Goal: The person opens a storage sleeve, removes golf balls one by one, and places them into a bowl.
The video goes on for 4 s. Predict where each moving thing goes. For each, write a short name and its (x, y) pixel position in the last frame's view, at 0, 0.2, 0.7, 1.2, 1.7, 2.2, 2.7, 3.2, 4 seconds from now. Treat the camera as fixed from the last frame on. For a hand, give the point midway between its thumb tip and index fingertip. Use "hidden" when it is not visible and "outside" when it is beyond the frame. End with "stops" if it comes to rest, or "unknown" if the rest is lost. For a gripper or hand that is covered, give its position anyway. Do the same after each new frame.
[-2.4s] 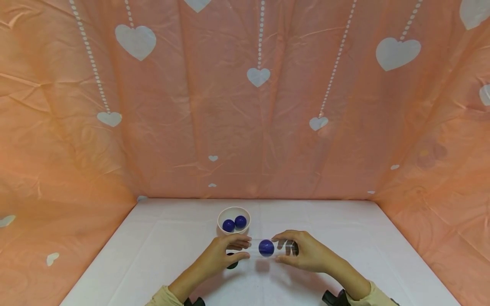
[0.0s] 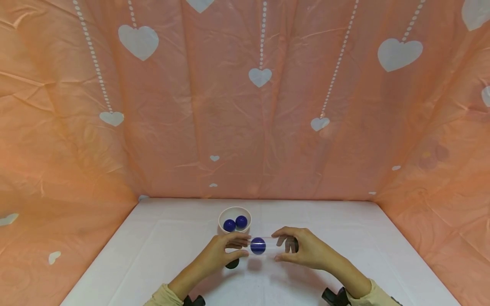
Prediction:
blue golf ball: (258, 246) (251, 246) (249, 247) (245, 242) (241, 235) (240, 226) (241, 222) (241, 223) (239, 227)
left hand: (248, 246) (248, 247) (247, 247) (244, 242) (240, 235) (238, 228) (238, 225) (238, 224) (232, 221)

